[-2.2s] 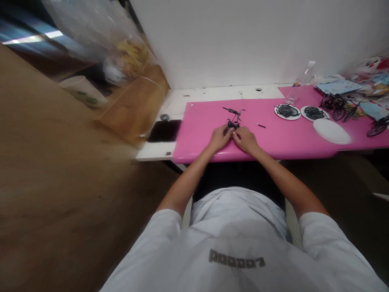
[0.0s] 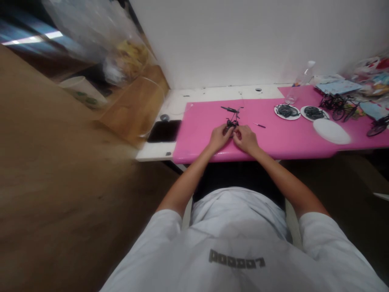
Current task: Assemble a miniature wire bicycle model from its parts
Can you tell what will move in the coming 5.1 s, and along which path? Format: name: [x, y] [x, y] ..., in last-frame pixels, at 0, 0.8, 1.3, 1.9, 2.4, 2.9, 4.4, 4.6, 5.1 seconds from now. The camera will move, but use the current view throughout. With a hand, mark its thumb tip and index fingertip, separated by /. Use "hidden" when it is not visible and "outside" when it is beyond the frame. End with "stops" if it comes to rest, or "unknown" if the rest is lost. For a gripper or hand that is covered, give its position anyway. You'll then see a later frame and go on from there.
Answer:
miniature black wire bicycle: [232, 118] [232, 118] [233, 118] [233, 118] [233, 119] [232, 119] [216, 115] [216, 115] [219, 117]
left hand: [233, 127]/[232, 129] [233, 128]/[232, 130] [234, 128]/[232, 130] [234, 129]/[232, 131] [235, 128]/[233, 131] [235, 128]/[232, 130] [220, 116]/[221, 119] [220, 116]/[221, 119] [223, 120]/[223, 121]

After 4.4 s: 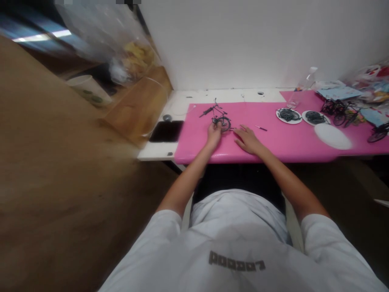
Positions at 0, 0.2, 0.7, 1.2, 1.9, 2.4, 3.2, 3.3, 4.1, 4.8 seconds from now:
miniature black wire bicycle: [218, 117] [218, 117] [221, 119] [221, 119] [222, 119] [224, 120] [227, 121] stops
right hand: [235, 139]/[232, 132] [235, 139]/[230, 136] [235, 139]/[229, 135] [230, 143]/[230, 139] [237, 135]/[233, 134] [237, 135]/[234, 135] [238, 134]/[235, 135] [238, 134]/[235, 135] [239, 135]/[236, 136] [240, 135]/[238, 136]

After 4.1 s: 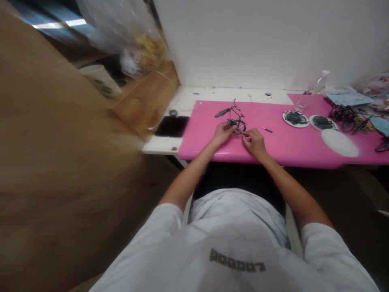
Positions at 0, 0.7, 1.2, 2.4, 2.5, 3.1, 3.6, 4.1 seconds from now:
right hand: [243, 135]/[241, 136] [244, 135]/[243, 137] [244, 134]/[242, 134] [253, 130]/[254, 132] [252, 131]/[253, 134] [251, 126]/[252, 130] [248, 125]/[247, 131] [249, 126]/[247, 131]

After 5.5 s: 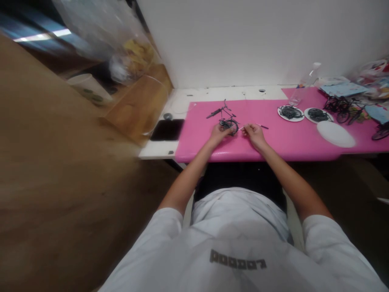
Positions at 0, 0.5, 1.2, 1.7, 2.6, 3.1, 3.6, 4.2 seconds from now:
right hand: [244, 123]/[242, 129] [243, 122]/[243, 129] [244, 124]/[246, 128] [237, 130]/[240, 133] [237, 133]/[235, 134] [236, 131]/[236, 131] [238, 131]/[237, 131] [247, 128]/[244, 125]

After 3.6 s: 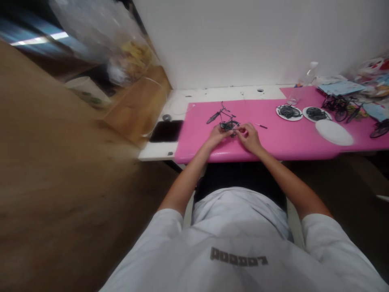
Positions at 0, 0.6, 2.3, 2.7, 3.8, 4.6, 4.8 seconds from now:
right hand: [236, 131]/[236, 130] [246, 128]/[243, 125] [242, 126]/[238, 129] [239, 129]/[236, 131] [239, 126]/[236, 127] [238, 124]/[238, 123] [238, 125]/[238, 123]

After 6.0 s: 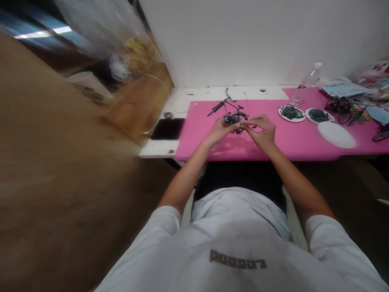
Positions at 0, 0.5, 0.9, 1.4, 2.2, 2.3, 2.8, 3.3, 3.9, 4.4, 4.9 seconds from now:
right hand: [241, 124]/[242, 122] [243, 124]/[242, 122] [243, 124]/[241, 123] [242, 125]/[244, 121] [240, 127]/[250, 116] [240, 126]/[250, 116] [241, 127]/[250, 121] [243, 129]/[251, 122] [242, 127]/[249, 122] [258, 118]/[256, 117] [265, 124]/[264, 125]

